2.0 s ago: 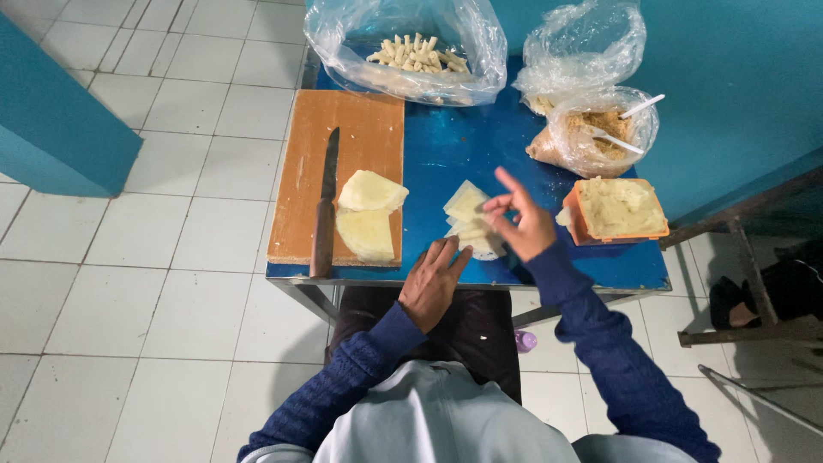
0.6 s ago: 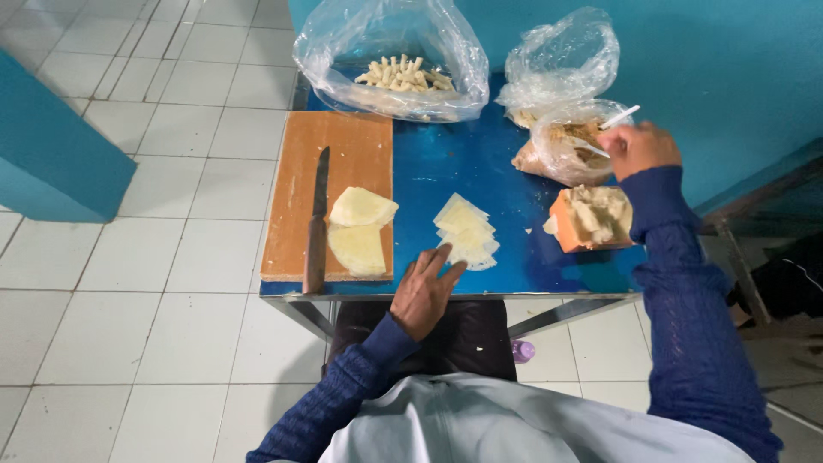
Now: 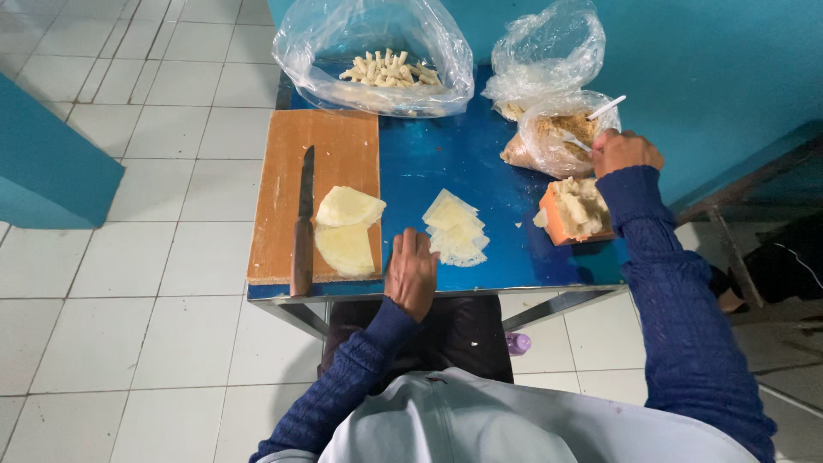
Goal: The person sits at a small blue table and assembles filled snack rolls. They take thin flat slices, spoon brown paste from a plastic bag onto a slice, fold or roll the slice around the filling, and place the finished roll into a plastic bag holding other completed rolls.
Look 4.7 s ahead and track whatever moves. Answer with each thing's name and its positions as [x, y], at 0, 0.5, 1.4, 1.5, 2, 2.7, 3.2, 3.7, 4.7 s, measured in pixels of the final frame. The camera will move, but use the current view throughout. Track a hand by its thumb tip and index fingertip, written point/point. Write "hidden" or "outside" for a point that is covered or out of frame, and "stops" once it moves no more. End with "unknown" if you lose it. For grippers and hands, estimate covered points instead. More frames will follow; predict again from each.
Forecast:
white plastic spoon: [579, 143] [577, 132] [590, 147] [566, 173] [471, 252] [597, 128] [577, 144] stops
right hand: [593, 153]/[599, 152] [582, 129]/[590, 127] [613, 161]/[609, 158] [593, 192]/[585, 181] [504, 266]/[502, 258] [614, 145]/[616, 151] [484, 257]/[493, 253] [484, 249]/[485, 243] [474, 260]/[470, 243]

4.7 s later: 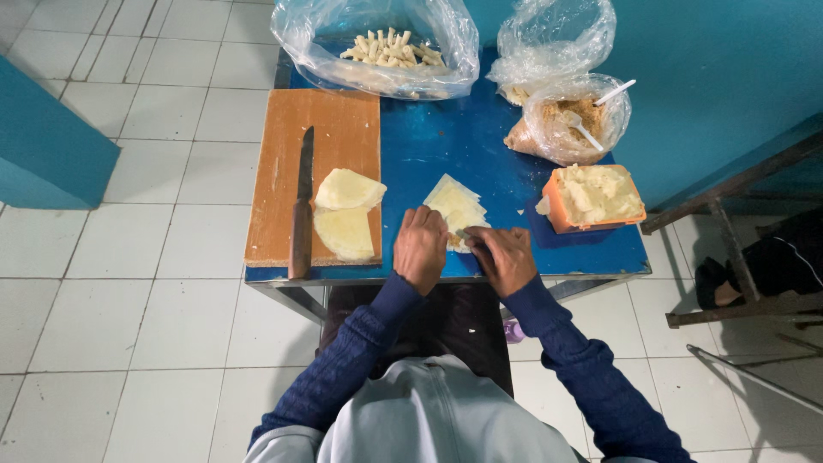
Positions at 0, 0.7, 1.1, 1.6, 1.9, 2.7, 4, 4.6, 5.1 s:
thin pale snack wrapper: [458, 238] [465, 233] [458, 236] [456, 240] [454, 240] [455, 232] [448, 197] hidden hidden
left hand: [444, 230]/[440, 228] [455, 238]/[456, 232] [454, 222]/[454, 224] [452, 241]/[450, 242] [451, 240]/[451, 235] [448, 230]/[447, 216] [441, 220]/[434, 200] [439, 231]/[428, 221] [434, 225]/[430, 219]
right hand: [474, 246]/[470, 230] [474, 229]/[479, 219] [467, 235]/[466, 231] [462, 246]/[466, 239] [460, 243]/[465, 238] [475, 242]/[459, 226] [450, 191]/[448, 182] [599, 135]/[607, 135] [613, 131]/[612, 138]

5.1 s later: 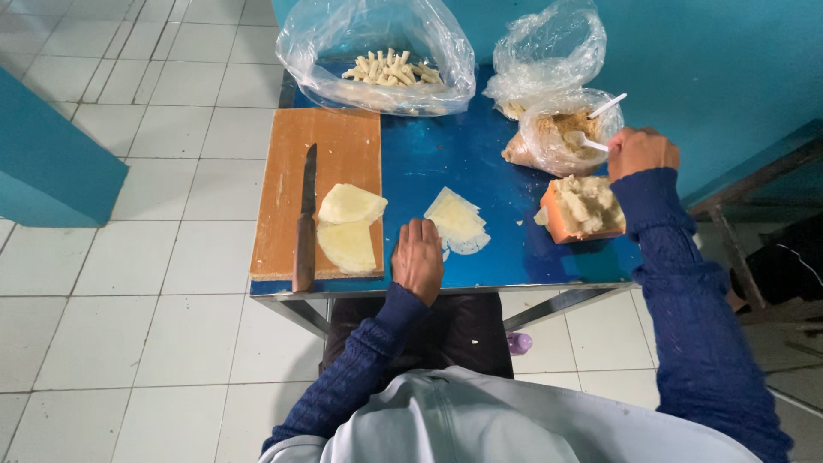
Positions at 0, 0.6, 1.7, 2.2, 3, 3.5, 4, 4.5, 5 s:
white plastic spoon: [589, 143] [605, 141] [579, 159] [481, 234] [589, 138] [580, 143] stops
left hand: [436, 237]/[432, 232] [439, 240]/[435, 226] [441, 239]/[434, 220] [445, 239]/[438, 219] [455, 242]/[449, 221] [467, 256]/[464, 224] [468, 260]/[466, 225] [464, 259]/[454, 229] [455, 230]/[455, 228]
right hand: [610, 142]/[610, 148] [631, 151]/[630, 149] [612, 181]/[604, 172] [516, 241]/[514, 236] [602, 144]/[607, 140] [481, 238]/[489, 232] [481, 233]/[481, 220] [476, 246]/[472, 238] [469, 228]/[471, 220]

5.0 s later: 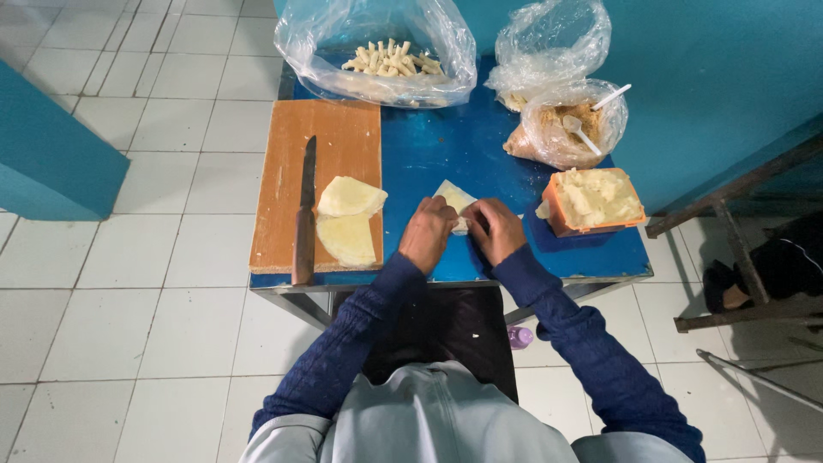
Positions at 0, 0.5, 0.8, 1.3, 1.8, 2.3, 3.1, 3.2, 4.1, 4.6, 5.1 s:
white plastic spoon: [581, 134] [581, 134] [581, 134] [581, 134] [581, 134] [581, 134] [578, 135] [578, 127] [598, 129] [606, 141] [496, 198]
thin pale snack wrapper: [460, 225] [457, 227] [456, 226] [458, 224] [450, 204] [463, 187] hidden hidden hidden hidden hidden
left hand: [455, 223]/[455, 221] [456, 233]/[452, 226] [453, 220]/[452, 220] [451, 223]/[452, 216] [441, 221]/[433, 205] [442, 221]/[429, 207] [439, 217]/[439, 210] [437, 217]/[439, 209] [438, 216]/[437, 205] stops
right hand: [469, 221]/[471, 213] [461, 229]/[465, 223] [463, 227]/[468, 221] [473, 227]/[467, 213] [471, 206]/[453, 184] [469, 187]/[468, 144] [590, 144]/[598, 144] [596, 139]/[603, 140] [621, 134]/[618, 130] [633, 151]/[628, 145] [533, 209]/[525, 203]

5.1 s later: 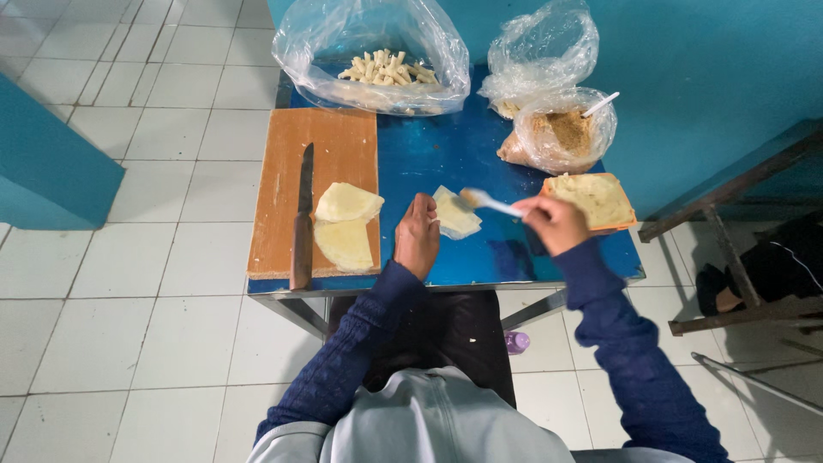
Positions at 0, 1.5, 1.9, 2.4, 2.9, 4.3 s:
white plastic spoon: [491, 203] [571, 142] stops
left hand: [432, 220]/[431, 207] [442, 226]/[441, 211] [452, 233]/[461, 208] [461, 242]/[459, 211] [455, 243]/[451, 218] [443, 219]/[445, 214]
right hand: [527, 214]/[519, 207] [481, 233]/[488, 224] [479, 231]/[486, 226] [473, 223]/[473, 214] [467, 227]/[468, 224] [455, 217]/[457, 212]

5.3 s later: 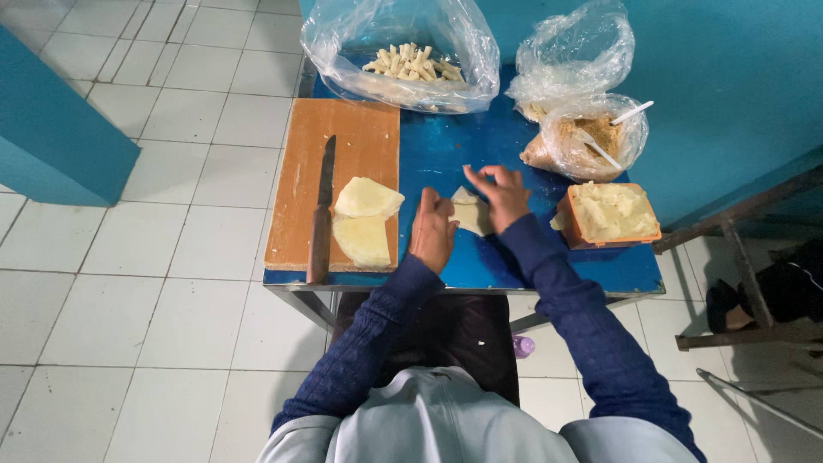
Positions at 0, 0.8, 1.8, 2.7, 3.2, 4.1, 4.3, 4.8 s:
white plastic spoon: [597, 148] hidden [602, 148] [505, 202] [486, 225] [596, 149] stops
thin pale snack wrapper: [465, 201] [428, 149] stops
right hand: [478, 198]/[461, 170] [575, 96]/[569, 82] [614, 143]/[612, 145] [536, 215]/[531, 207] [519, 231]/[512, 225] [525, 199]/[525, 197] [493, 224]/[501, 218] [486, 220]/[485, 214]

